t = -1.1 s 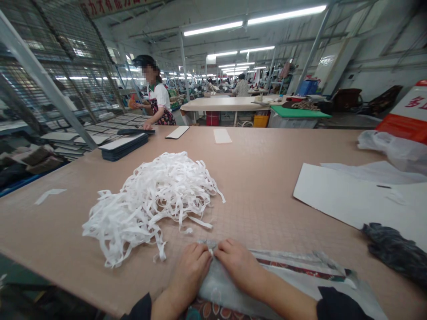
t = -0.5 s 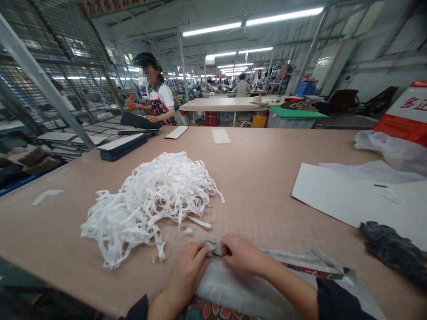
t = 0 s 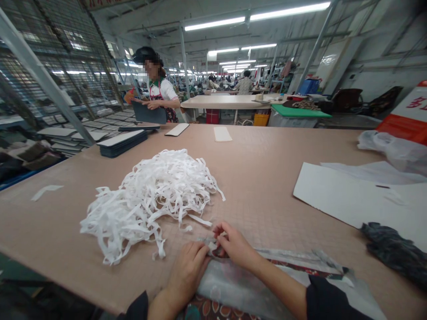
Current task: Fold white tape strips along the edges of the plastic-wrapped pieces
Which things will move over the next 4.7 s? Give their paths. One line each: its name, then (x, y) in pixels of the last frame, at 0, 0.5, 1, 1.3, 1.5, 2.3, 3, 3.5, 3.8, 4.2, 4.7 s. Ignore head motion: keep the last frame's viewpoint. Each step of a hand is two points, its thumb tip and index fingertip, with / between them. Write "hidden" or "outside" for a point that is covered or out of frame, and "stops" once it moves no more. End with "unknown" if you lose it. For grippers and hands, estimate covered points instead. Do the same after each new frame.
gray-backed patterned piece: (267, 287) (266, 287) (266, 286) (266, 286) (265, 287) (267, 285) outside outside outside hidden hidden
gray-backed patterned piece: hidden hidden hidden hidden hidden hidden (273, 283) (283, 287) (285, 286) (297, 290) (274, 274)
right hand: (220, 240)/(214, 235) (218, 245)/(208, 245) (212, 241)/(211, 247) (214, 240)/(211, 245) (215, 240)/(210, 243) (254, 256)/(248, 257) outside (293, 267)/(284, 265) (294, 275)/(285, 273) unknown

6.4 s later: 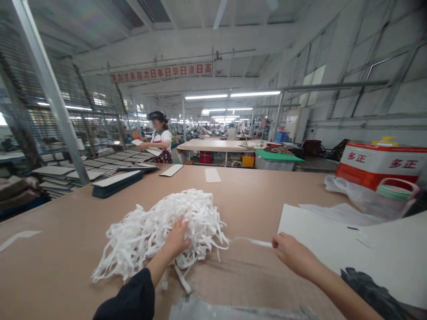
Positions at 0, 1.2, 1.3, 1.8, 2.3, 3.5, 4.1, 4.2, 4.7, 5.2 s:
tangled pile of white tape strips: (162, 231) (153, 231) (151, 230) (152, 242) (140, 235) (151, 232) stops
white tape strip: (257, 242) (243, 206) (240, 211) (233, 226) (351, 211) (247, 282) (244, 316) (240, 312) (239, 318) (241, 317)
left hand: (184, 240)/(188, 223) (116, 229)/(138, 216) (119, 230)/(140, 217) (136, 247)/(159, 237) (123, 241)/(132, 236) (216, 270)/(215, 272) (200, 288)/(198, 297) (199, 291)/(197, 297) (194, 308)/(194, 316) (194, 308)/(195, 312)
right hand: (277, 249)/(272, 251) (263, 209)/(260, 211) (264, 212)/(261, 214) (203, 218)/(200, 218) (340, 195)/(318, 197) (278, 297)/(275, 306) outside outside outside outside

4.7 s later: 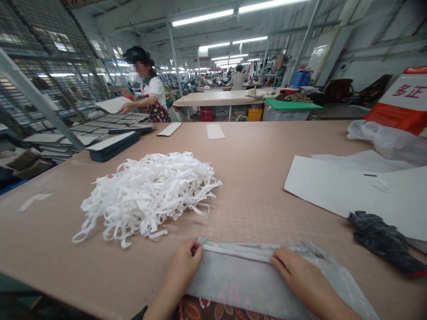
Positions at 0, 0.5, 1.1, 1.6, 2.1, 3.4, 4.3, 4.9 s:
gray-backed patterned piece: (264, 280) (264, 280) (264, 280) (264, 280) (264, 280) (264, 280) (278, 261) (277, 256)
white tape strip: (240, 254) (242, 252) (247, 250) (258, 248) (252, 245) (257, 246) (268, 248) (267, 243)
left hand: (199, 249)/(200, 254) (199, 248)/(200, 250) (209, 256)/(223, 247) (251, 261)/(260, 261) (263, 259)/(280, 252) unknown
right hand: (273, 258)/(275, 268) (271, 255)/(275, 264) (271, 251)/(272, 256) (317, 259)/(315, 267) (334, 258)/(334, 262) (350, 273)/(342, 272) (357, 269)/(351, 262) (343, 259)/(336, 252)

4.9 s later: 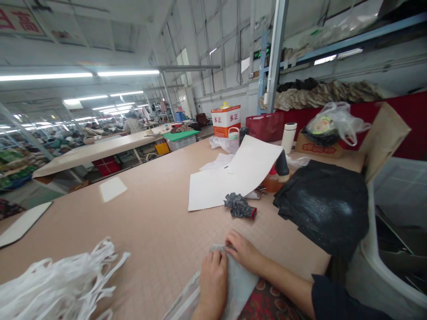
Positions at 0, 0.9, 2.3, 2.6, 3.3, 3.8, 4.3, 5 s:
gray-backed patterned piece: (210, 292) (212, 294) outside outside outside outside stops
left hand: (221, 264)/(227, 255) (223, 265)/(227, 254) outside outside outside outside outside outside
right hand: (232, 249)/(227, 248) (228, 247)/(225, 246) (229, 272)/(222, 276) outside outside outside outside outside

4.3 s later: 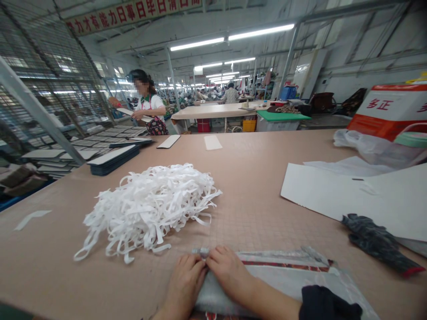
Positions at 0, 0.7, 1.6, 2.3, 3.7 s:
left hand: (203, 267)/(207, 267) (202, 265)/(206, 257) (201, 260)/(202, 255) (199, 265)/(208, 256) outside
right hand: (210, 268)/(210, 268) (246, 266)/(241, 268) (211, 250)/(205, 255) (208, 248)/(205, 248) (278, 268)/(268, 267)

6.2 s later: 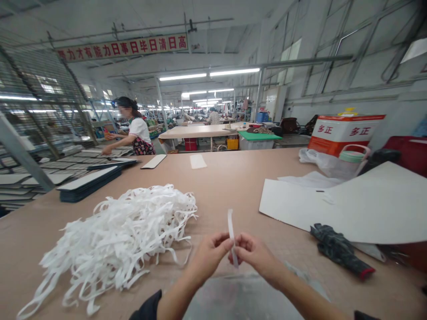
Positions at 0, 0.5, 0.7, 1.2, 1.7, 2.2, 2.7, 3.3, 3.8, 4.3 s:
white tape strip: (232, 236) (226, 244) (231, 250) (226, 296) (224, 285) (230, 283) (238, 282) (245, 279) (245, 277) (246, 275)
left hand: (232, 241)/(235, 244) (222, 237)/(224, 241) (207, 252)/(211, 252) (190, 296)/(189, 299) (184, 289)/(185, 288) (186, 290)/(195, 289) (214, 292)/(225, 284) (239, 294)/(253, 283) (243, 292)/(259, 283) (235, 284)/(241, 291)
right hand: (231, 247)/(236, 250) (239, 256)/(233, 261) (256, 254)/(245, 244) (263, 286)/(261, 293) (260, 282)/(260, 289) (263, 279)/(259, 285) (261, 279)/(258, 283) (310, 278)/(301, 273) (308, 275)/(298, 270) (324, 287)/(316, 288)

